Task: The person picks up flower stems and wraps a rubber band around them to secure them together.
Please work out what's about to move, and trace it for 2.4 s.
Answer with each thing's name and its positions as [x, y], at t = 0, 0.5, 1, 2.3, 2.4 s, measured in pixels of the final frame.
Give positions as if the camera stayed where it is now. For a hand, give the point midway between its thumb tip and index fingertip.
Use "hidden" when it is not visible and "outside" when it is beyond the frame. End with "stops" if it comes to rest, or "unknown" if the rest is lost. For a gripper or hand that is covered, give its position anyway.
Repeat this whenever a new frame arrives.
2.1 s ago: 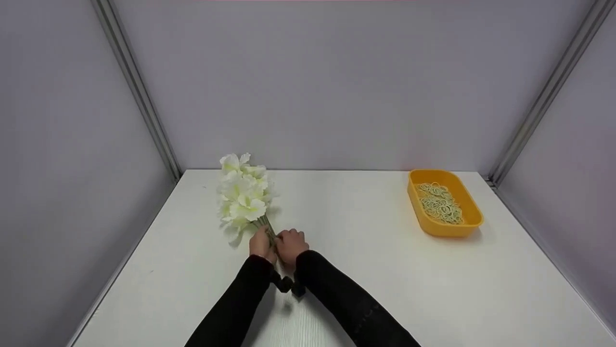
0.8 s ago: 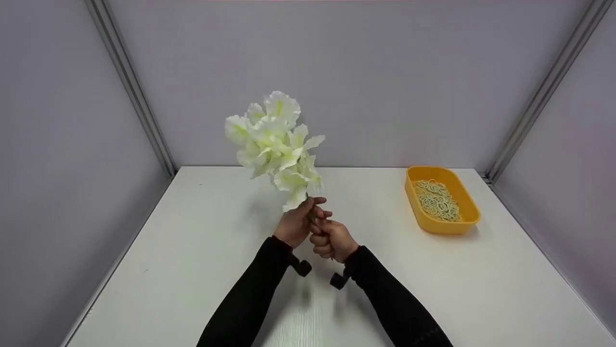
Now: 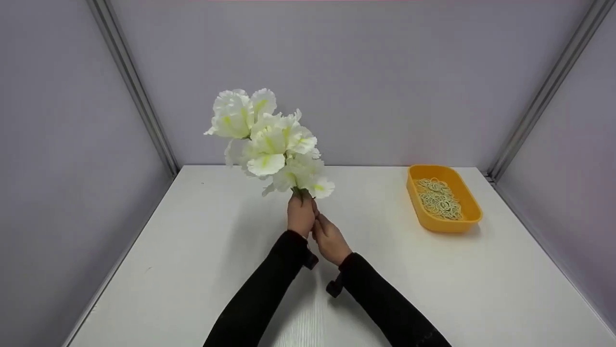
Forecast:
bunch of white artificial flowers: [283, 162] [288, 157] [279, 161] [294, 155] [288, 155]
right hand: [309, 223] [323, 230] [309, 224] [323, 231] [322, 233]

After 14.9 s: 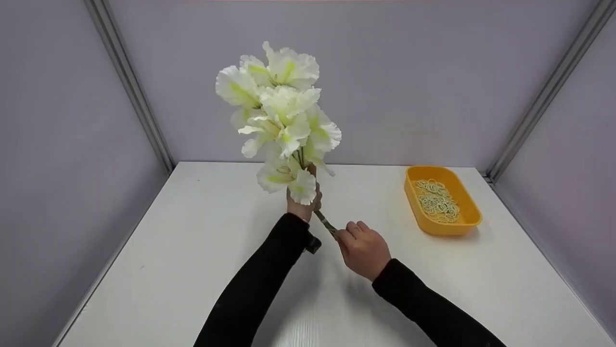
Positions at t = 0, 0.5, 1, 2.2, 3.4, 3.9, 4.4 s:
bunch of white artificial flowers: hidden hidden [293, 141] [297, 163] [314, 167] [305, 170] hidden
pale green rubber band: [331, 228] [331, 227] [333, 227] [332, 233] [328, 246] [334, 242] hidden

